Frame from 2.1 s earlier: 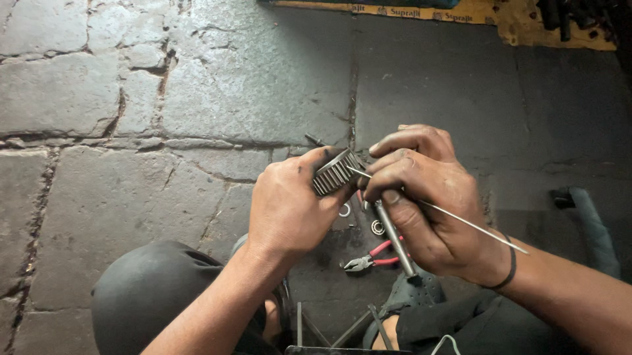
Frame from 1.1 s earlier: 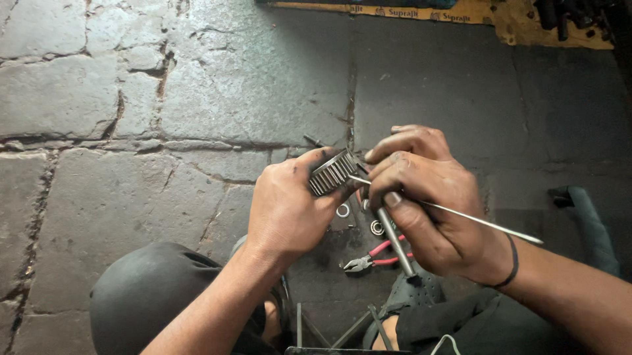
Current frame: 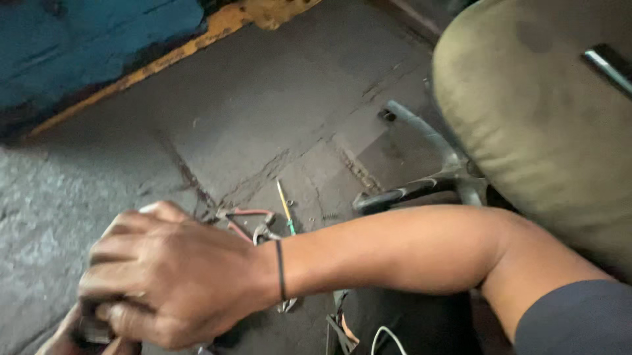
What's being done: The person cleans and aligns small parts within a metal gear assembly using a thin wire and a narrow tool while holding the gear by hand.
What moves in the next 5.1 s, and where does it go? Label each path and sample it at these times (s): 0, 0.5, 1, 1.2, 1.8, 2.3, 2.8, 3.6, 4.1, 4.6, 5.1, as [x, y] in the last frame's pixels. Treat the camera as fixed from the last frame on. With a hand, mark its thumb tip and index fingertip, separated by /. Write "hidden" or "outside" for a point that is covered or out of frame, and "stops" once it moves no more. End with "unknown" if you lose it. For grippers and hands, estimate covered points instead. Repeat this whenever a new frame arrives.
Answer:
metal gear assembly: [94, 330] [115, 289] [120, 273] [130, 269] [130, 282] [116, 280] [110, 279] [116, 281] [125, 277] [126, 276] [130, 274]
long thin metal wire tool: [176, 282] [169, 260] [173, 231] [194, 217] [193, 268] [188, 278] [197, 292] [201, 294] [201, 298] [193, 316] [197, 287]
left hand: [136, 309]/[126, 288] [146, 279]/[142, 247] [152, 269]/[119, 242] [152, 272]/[127, 240] [153, 284]/[130, 248] [138, 273]/[106, 252] [133, 268]/[105, 255] [138, 268]/[110, 257] [147, 269]/[117, 254] [145, 278]/[113, 251] [150, 276]/[111, 249]
right hand: [117, 325]/[102, 296] [155, 287]/[141, 256] [138, 271]/[114, 269] [143, 264]/[124, 252] [132, 301]/[119, 291] [142, 306]/[142, 283] [153, 310]/[151, 302] [146, 311]/[156, 299] [147, 308]/[149, 302] [139, 317]/[141, 308] [144, 306]/[145, 292]

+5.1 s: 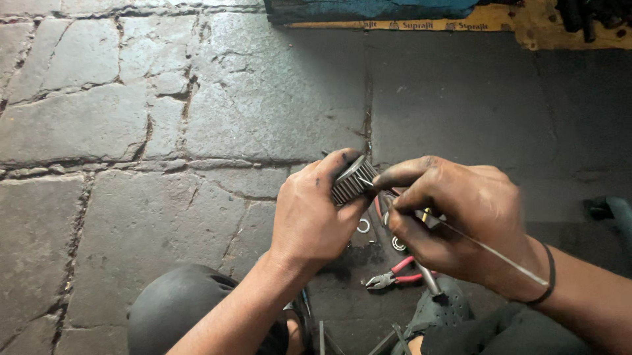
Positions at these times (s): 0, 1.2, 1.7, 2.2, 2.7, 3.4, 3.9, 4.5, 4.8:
metal gear assembly: [354, 180] [351, 179] [353, 181] [352, 181] [352, 186] [330, 165] [324, 157] [319, 151] [311, 162]
long thin metal wire tool: [453, 229] [471, 225] [464, 224] [460, 226] [474, 230] [392, 186] [359, 185] [351, 180] [343, 197]
left hand: [367, 192]/[353, 153] [365, 190]/[358, 149] [371, 189]/[357, 151] [370, 189]/[356, 152] [369, 194]/[353, 155] [327, 144]/[365, 153] [327, 138]/[351, 148] [325, 127]/[346, 138] [317, 143]/[335, 154]
right hand: [386, 213]/[407, 205] [389, 211]/[410, 202] [383, 207]/[405, 196] [385, 210]/[403, 199] [387, 212]/[406, 200] [388, 197]/[377, 165] [380, 204]/[363, 136] [455, 118]/[605, 24] [411, 175]/[544, 125]

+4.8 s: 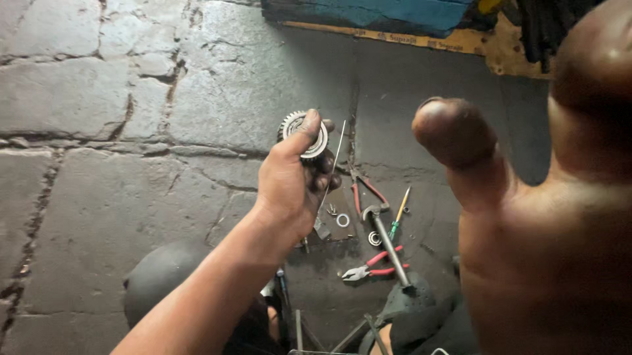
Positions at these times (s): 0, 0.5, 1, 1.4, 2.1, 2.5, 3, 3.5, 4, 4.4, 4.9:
metal gear assembly: [303, 135] [306, 129] [307, 124] [314, 129] [309, 119] [301, 107] [312, 141] [318, 123] [363, 125] [374, 136] [344, 121]
long thin metal wire tool: [333, 171] [338, 165] [337, 162] [343, 165] [337, 155] [331, 140] [341, 168] [343, 147] hidden hidden hidden
left hand: [311, 116]/[327, 129] [315, 108]/[325, 125] [315, 104]/[331, 118] [322, 106]/[340, 121] [316, 99]/[333, 113] [307, 89]/[326, 104] [317, 122]/[331, 140] [333, 100]/[334, 123] [380, 109]/[386, 131] [393, 117]/[400, 146] [378, 118]/[373, 127]
right hand: [411, 138]/[529, 97] [415, 153]/[516, 90] [493, 117]/[587, 67] [521, 117]/[605, 54] [520, 120]/[627, 50] [487, 156]/[590, 84] [479, 159]/[591, 63] [383, 141]/[402, 67] [381, 159]/[369, 113] [385, 196]/[388, 181] [457, 133]/[451, 128]

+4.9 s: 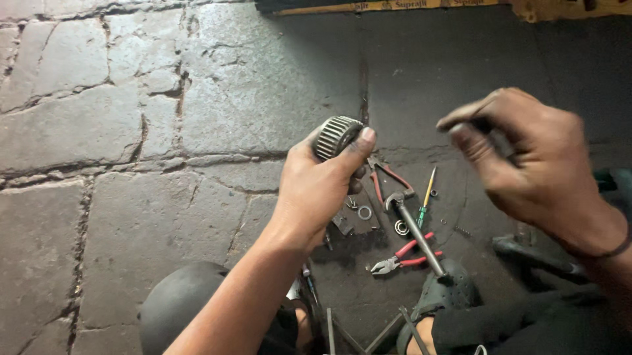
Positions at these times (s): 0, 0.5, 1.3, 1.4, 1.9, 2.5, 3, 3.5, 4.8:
metal gear assembly: [338, 139] [351, 155] [353, 156] [354, 156] [358, 162] [352, 161] [353, 163] [359, 165] [366, 174]
long thin metal wire tool: hidden [533, 133] [514, 145] [514, 146] [488, 151] [480, 160] [484, 156] [482, 161] [492, 153]
left hand: [372, 133]/[368, 141] [384, 156]/[371, 159] [385, 159]/[365, 147] [385, 160]/[365, 147] [388, 169]/[366, 143] [379, 168]/[360, 138] [381, 171]/[364, 141] [384, 175]/[366, 144] [391, 184]/[373, 147]
right hand: [461, 137]/[455, 131] [508, 131]/[470, 134] [488, 147]/[450, 147] [483, 148]/[448, 148] [463, 155]/[427, 153] [428, 164]/[418, 153] [434, 160]/[417, 154] [431, 167]/[417, 159] [438, 162]/[428, 146]

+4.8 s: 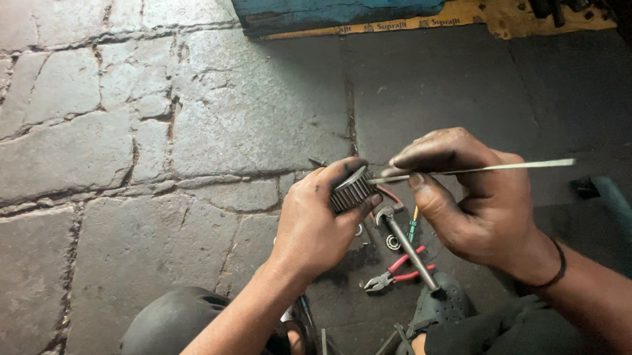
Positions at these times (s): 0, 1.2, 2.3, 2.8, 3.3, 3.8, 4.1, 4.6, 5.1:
long thin metal wire tool: [468, 171] [479, 179] [487, 166] [499, 167] [504, 167] [507, 172] [505, 173] [507, 166] [506, 166]
left hand: [376, 200]/[357, 164] [378, 201]/[366, 163] [383, 200]/[372, 166] [389, 202]/[377, 166] [389, 212]/[381, 173] [392, 213]/[386, 171] [391, 212]/[385, 171] [389, 212]/[384, 173] [386, 211]/[380, 173]
right hand: [417, 180]/[407, 164] [416, 180]/[412, 168] [422, 180]/[415, 159] [431, 175]/[428, 154] [430, 178]/[422, 162] [433, 180]/[434, 159] [430, 180]/[430, 163] [437, 174]/[440, 154] [433, 183]/[430, 169]

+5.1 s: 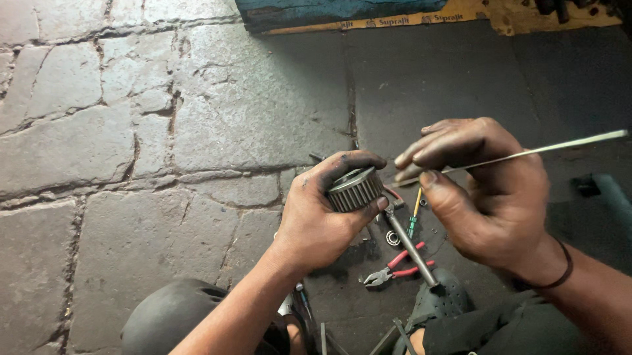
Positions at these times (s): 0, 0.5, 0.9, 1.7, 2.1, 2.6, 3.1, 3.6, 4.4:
metal gear assembly: [354, 190] [350, 185] [350, 182] [355, 194] [333, 175] [314, 164] stops
long thin metal wire tool: [506, 158] [489, 155] [495, 151] [504, 177] [494, 147] [455, 136] [448, 124] [450, 117] [447, 119]
left hand: [386, 206]/[379, 167] [384, 199]/[374, 160] [387, 200]/[373, 157] [391, 213]/[381, 167] [367, 186]/[361, 155] [314, 150]/[350, 131] [319, 153]/[350, 136] [321, 154]/[352, 135] [325, 153]/[353, 135]
right hand: [432, 176]/[429, 162] [421, 176]/[416, 161] [422, 165]/[424, 151] [433, 186]/[436, 165] [437, 176]/[434, 153] [426, 154]/[418, 132] [418, 149]/[419, 129] [422, 142]/[432, 116] [419, 141]/[425, 122]

